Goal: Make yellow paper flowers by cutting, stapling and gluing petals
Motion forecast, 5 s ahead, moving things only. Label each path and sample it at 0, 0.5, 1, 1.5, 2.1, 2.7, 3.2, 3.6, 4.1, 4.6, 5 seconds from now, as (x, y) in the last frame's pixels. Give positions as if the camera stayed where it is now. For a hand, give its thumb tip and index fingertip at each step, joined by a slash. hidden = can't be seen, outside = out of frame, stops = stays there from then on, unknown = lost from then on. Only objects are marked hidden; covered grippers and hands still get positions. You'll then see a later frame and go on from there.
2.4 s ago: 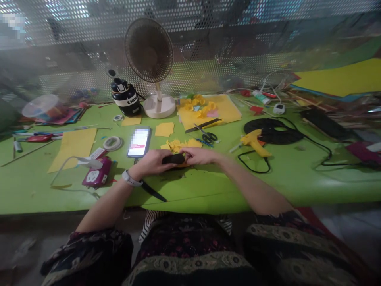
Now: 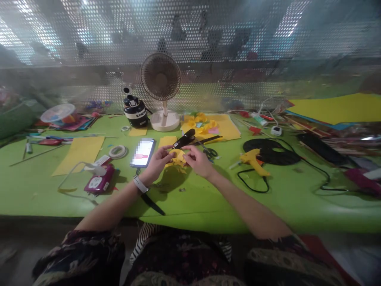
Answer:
left hand: (175, 153)/(174, 148) (174, 155)/(174, 148) (174, 155)/(174, 148) (175, 156)/(175, 149) (177, 159)/(176, 150) (177, 161)/(178, 155) (178, 166)/(179, 155) (179, 165)/(178, 154) (179, 166)/(180, 155) (178, 161)/(177, 149) (176, 158)/(179, 152)
right hand: (181, 156)/(181, 151) (182, 156)/(181, 151) (182, 156)/(181, 152) (182, 160)/(181, 153) (180, 164)/(178, 158) (181, 163)/(177, 160) (181, 163)/(178, 160) (179, 159)/(178, 163) (179, 156)/(180, 164) (182, 155)/(183, 159) (181, 157)/(182, 161)

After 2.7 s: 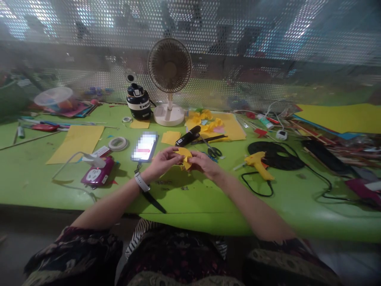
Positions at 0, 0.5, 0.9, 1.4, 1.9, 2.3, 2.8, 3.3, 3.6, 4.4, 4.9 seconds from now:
right hand: (186, 160)/(181, 157) (186, 161)/(182, 157) (185, 157)/(182, 160) (185, 153)/(184, 161) (188, 152)/(188, 156) (186, 155)/(186, 158) (188, 154)/(189, 152) (186, 156)/(187, 153) stops

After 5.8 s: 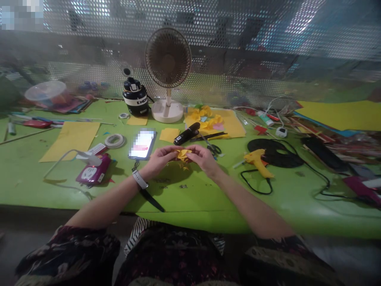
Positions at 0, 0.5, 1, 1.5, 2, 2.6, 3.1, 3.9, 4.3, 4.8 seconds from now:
left hand: (179, 153)/(182, 150) (179, 154)/(183, 150) (179, 154)/(181, 146) (180, 154)/(180, 148) (178, 154)/(182, 146) (181, 156)/(183, 146) (179, 153)/(179, 143) (176, 150)/(175, 139) (177, 151)/(178, 145) (178, 149)/(179, 147)
right hand: (184, 156)/(184, 152) (183, 155)/(185, 153) (187, 153)/(185, 150) (185, 154)/(181, 152) (185, 154)/(182, 151) (187, 154)/(181, 151) (184, 157)/(178, 149) (177, 164)/(176, 145) (191, 149)/(185, 141) (191, 148)/(188, 142)

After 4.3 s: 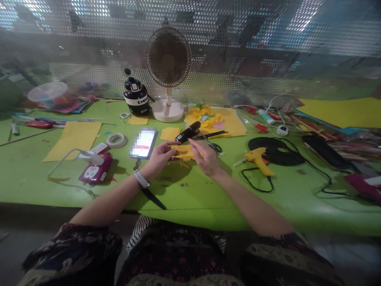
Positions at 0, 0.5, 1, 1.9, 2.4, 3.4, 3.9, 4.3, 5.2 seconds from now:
left hand: (178, 150)/(179, 144) (178, 148)/(180, 146) (179, 149)/(181, 147) (179, 149)/(180, 147) (181, 154)/(184, 150) (179, 151)/(180, 147) (180, 152)/(184, 147) (177, 147)/(180, 142) (179, 155)/(185, 151)
right hand: (192, 148)/(186, 140) (191, 146)/(188, 140) (192, 145)/(189, 141) (192, 147)/(189, 142) (187, 154)/(184, 143) (193, 147)/(190, 141) (189, 152)/(185, 150) (188, 149)/(188, 150) (190, 154)/(183, 151)

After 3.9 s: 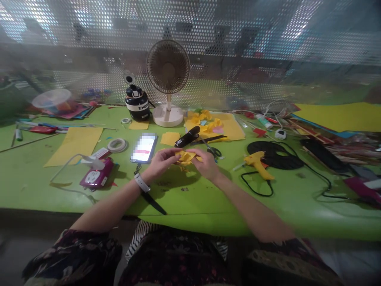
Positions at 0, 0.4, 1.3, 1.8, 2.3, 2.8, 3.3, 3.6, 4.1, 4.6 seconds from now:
left hand: (180, 156)/(184, 152) (176, 152)/(180, 147) (179, 159)/(185, 155) (177, 158)/(180, 157) (180, 162)/(179, 164) (177, 164)/(177, 168) (180, 168)/(184, 150) (188, 181)/(184, 153) (190, 178)/(183, 149) (189, 180)/(185, 151)
right hand: (188, 156)/(185, 154) (188, 153)/(187, 154) (190, 159)/(182, 155) (190, 160)/(184, 159) (186, 163)/(185, 166) (185, 163)/(184, 168) (182, 167)/(174, 155) (170, 184)/(177, 150) (168, 185)/(186, 145) (170, 183)/(185, 145)

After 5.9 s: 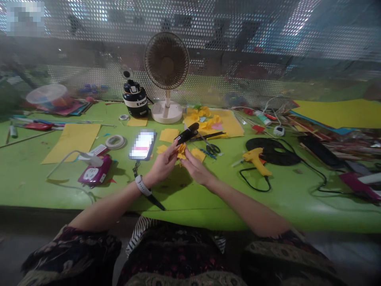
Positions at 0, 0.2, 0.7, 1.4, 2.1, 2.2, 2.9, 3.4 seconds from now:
folded yellow paper flower: (181, 151) (182, 151) (183, 152) (181, 152) (189, 139) (187, 144) (183, 167) (183, 167)
left hand: (179, 156)/(180, 140) (179, 154)/(183, 148) (180, 153)/(180, 145) (179, 154)/(181, 150) (168, 139)/(169, 134) (167, 140)/(168, 136) (162, 151)/(161, 145) (165, 153)/(165, 146)
right hand: (180, 158)/(178, 142) (183, 156)/(178, 149) (186, 154)/(181, 154) (184, 155)/(182, 149) (194, 145)/(193, 140) (193, 148)/(192, 145) (211, 149)/(213, 147) (210, 150)/(213, 151)

